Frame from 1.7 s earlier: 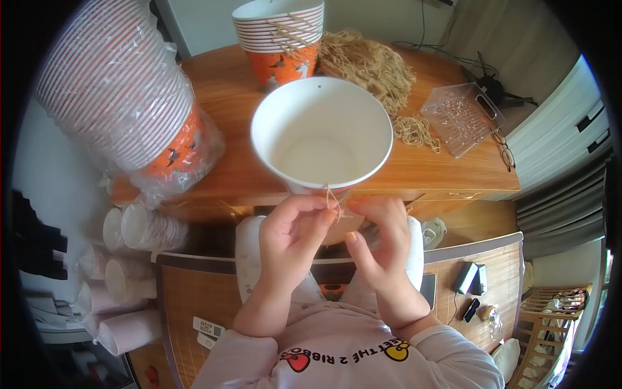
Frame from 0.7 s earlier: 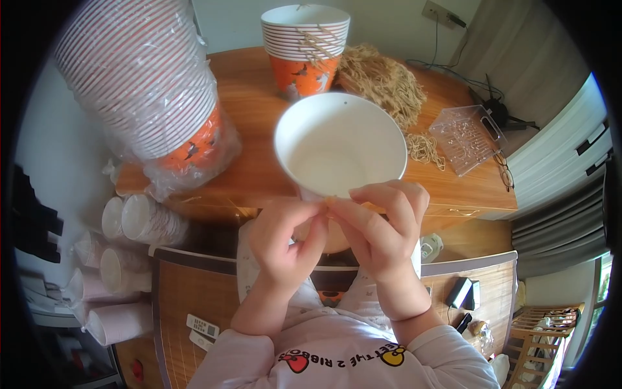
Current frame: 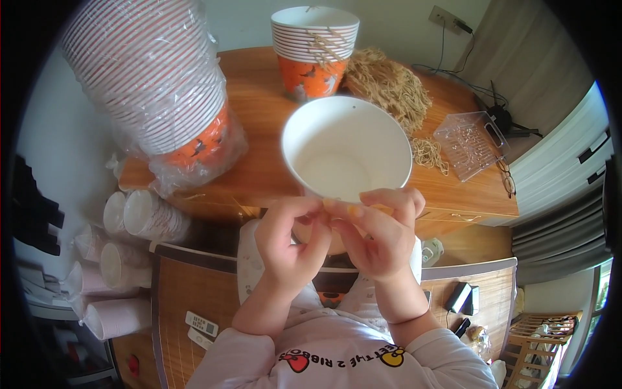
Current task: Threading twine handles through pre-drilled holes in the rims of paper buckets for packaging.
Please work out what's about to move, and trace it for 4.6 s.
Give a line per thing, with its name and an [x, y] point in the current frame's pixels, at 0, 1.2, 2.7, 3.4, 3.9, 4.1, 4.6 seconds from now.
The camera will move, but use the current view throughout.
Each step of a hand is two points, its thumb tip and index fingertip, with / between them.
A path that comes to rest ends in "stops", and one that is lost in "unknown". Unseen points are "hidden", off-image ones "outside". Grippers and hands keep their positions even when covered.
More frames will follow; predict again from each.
piece of twine: [328, 209] [326, 211] [334, 218] [346, 217] [345, 214] stops
left hand: [322, 212]/[318, 205] [321, 220]/[318, 212] [321, 221]/[322, 217] [338, 222]/[341, 211] [338, 221]/[342, 215] [342, 219]/[346, 215] [344, 210]/[349, 209]
right hand: [330, 218]/[350, 204] [335, 218]/[346, 206] [345, 219]/[362, 210] [345, 232]/[377, 222] [347, 225]/[370, 216] [347, 229]/[372, 220] [352, 235]/[378, 222]

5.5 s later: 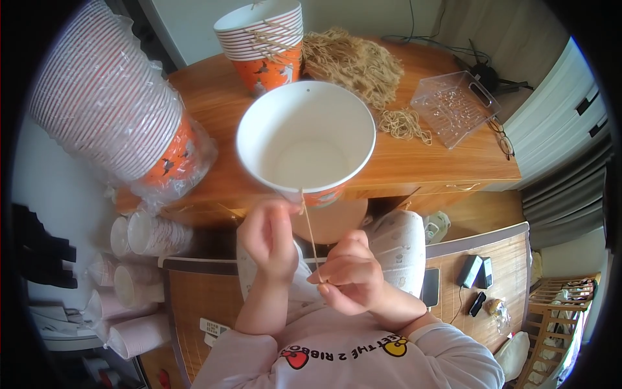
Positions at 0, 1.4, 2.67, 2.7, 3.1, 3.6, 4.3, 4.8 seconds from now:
orange paper bucket: [306, 143] [359, 161] [310, 152] stops
piece of twine: [311, 238] [398, 137] [337, 237] [337, 238] [360, 198] [362, 183] [363, 170] [354, 167]
left hand: [280, 203]/[290, 207] [227, 176]/[225, 164] [281, 219]/[309, 232] [280, 223]/[304, 240] [335, 250]/[347, 244] [330, 264]/[324, 259] [272, 206]/[264, 214] [279, 211]/[271, 210]
right hand: [320, 281]/[326, 278] [447, 205]/[445, 201] [378, 223]/[382, 216] [375, 223]/[378, 215] [336, 256]/[346, 231] [335, 266]/[369, 239] [336, 245]/[358, 236] [316, 226]/[328, 212]

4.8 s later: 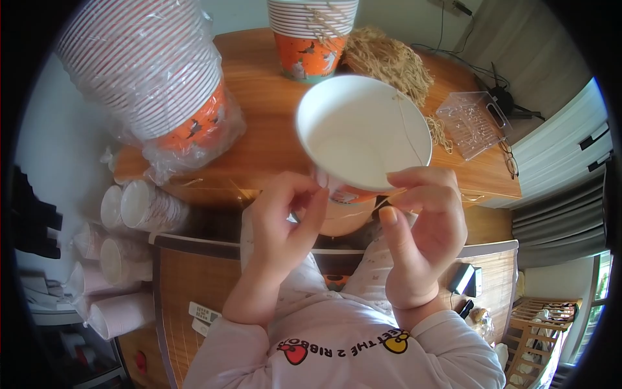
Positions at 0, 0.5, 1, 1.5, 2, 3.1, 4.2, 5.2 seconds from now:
piece of twine: [413, 160] [406, 141] [401, 117] [398, 106] [407, 113] [424, 167] [406, 175] [410, 169]
left hand: [320, 193]/[313, 192] [319, 184]/[313, 187] [328, 181]/[326, 180] [335, 181]/[329, 179] [338, 193]/[330, 181] [378, 203]/[391, 191] [367, 201]/[369, 189] [363, 204]/[363, 191]
right hand: [377, 211]/[395, 198] [380, 190]/[389, 181] [358, 166]/[334, 153] [346, 169]/[333, 155] [350, 173]/[340, 164] [386, 224]/[403, 226] [379, 222]/[397, 212] [378, 210]/[409, 209]

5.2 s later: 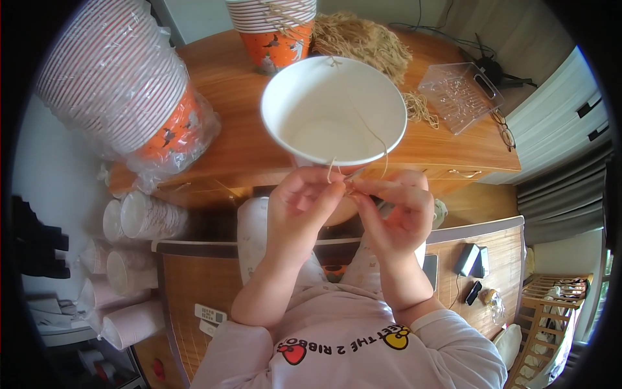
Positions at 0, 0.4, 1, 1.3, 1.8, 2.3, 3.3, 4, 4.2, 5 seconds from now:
piece of twine: [382, 148] [383, 146] [364, 128] [353, 116] [355, 124] [353, 127] [357, 125] [374, 140] [377, 143] [374, 152]
left hand: [334, 189]/[333, 176] [336, 193]/[336, 182] [318, 185]/[312, 172] [318, 186]/[312, 174] [317, 186]/[307, 175] [315, 189]/[306, 176] [316, 190]/[317, 180] [331, 184]/[335, 175] [336, 189]/[336, 179] [339, 190]/[343, 186]
right hand: [353, 195]/[383, 190] [347, 198]/[375, 191] [328, 187]/[345, 177] [318, 179]/[344, 132] [323, 181]/[366, 132] [331, 179]/[378, 136] [336, 183]/[354, 146] [345, 190]/[377, 167] [347, 186]/[373, 174] [349, 206]/[379, 190]

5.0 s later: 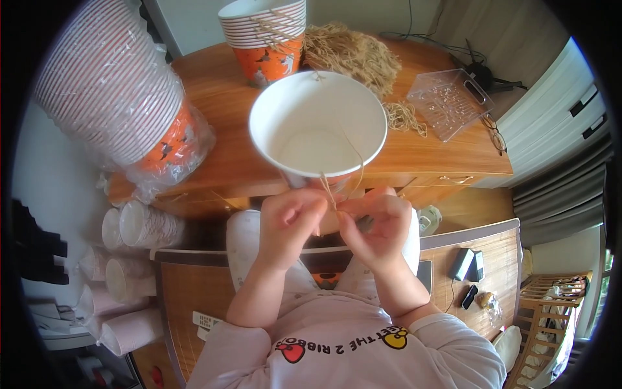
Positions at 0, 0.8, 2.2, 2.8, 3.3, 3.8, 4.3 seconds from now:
orange paper bucket: [318, 131] [313, 131] outside outside [280, 9] [277, 10] [276, 2]
piece of twine: [360, 163] [345, 180] [399, 7] hidden hidden hidden hidden
left hand: [326, 201]/[330, 196] [300, 183]/[304, 181] outside outside outside [279, 5]/outside unknown
right hand: [337, 216]/[364, 200] [340, 227]/[353, 220] [350, 198]/[349, 181] [353, 197]/[351, 185] [352, 195]/[349, 186] [348, 196]/[347, 190] [353, 192]/[352, 191]

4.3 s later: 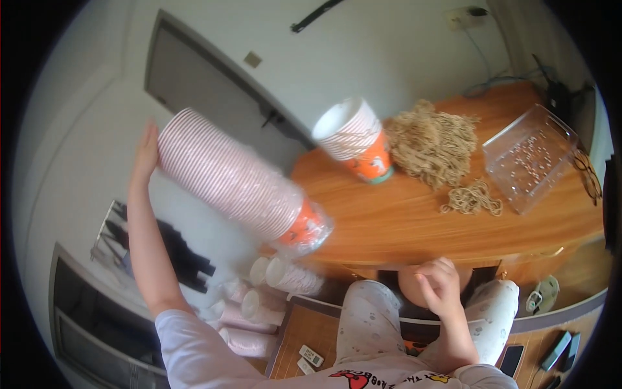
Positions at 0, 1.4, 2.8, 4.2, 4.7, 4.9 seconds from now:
orange paper bucket: [178, 139] [385, 173] [391, 213] stops
piece of twine: hidden hidden [491, 201] [418, 293] [410, 300] [405, 302]
left hand: [152, 125]/[138, 118] [323, 193]/[326, 182] [493, 214]/[479, 175] [418, 276]/[438, 284] [397, 294]/[393, 314] [396, 302]/[393, 321]
right hand: [417, 275]/[417, 274] [460, 279]/[461, 278] [505, 202]/[506, 200] [419, 313]/[421, 308] [402, 332]/[405, 324] [418, 309]/[428, 287]

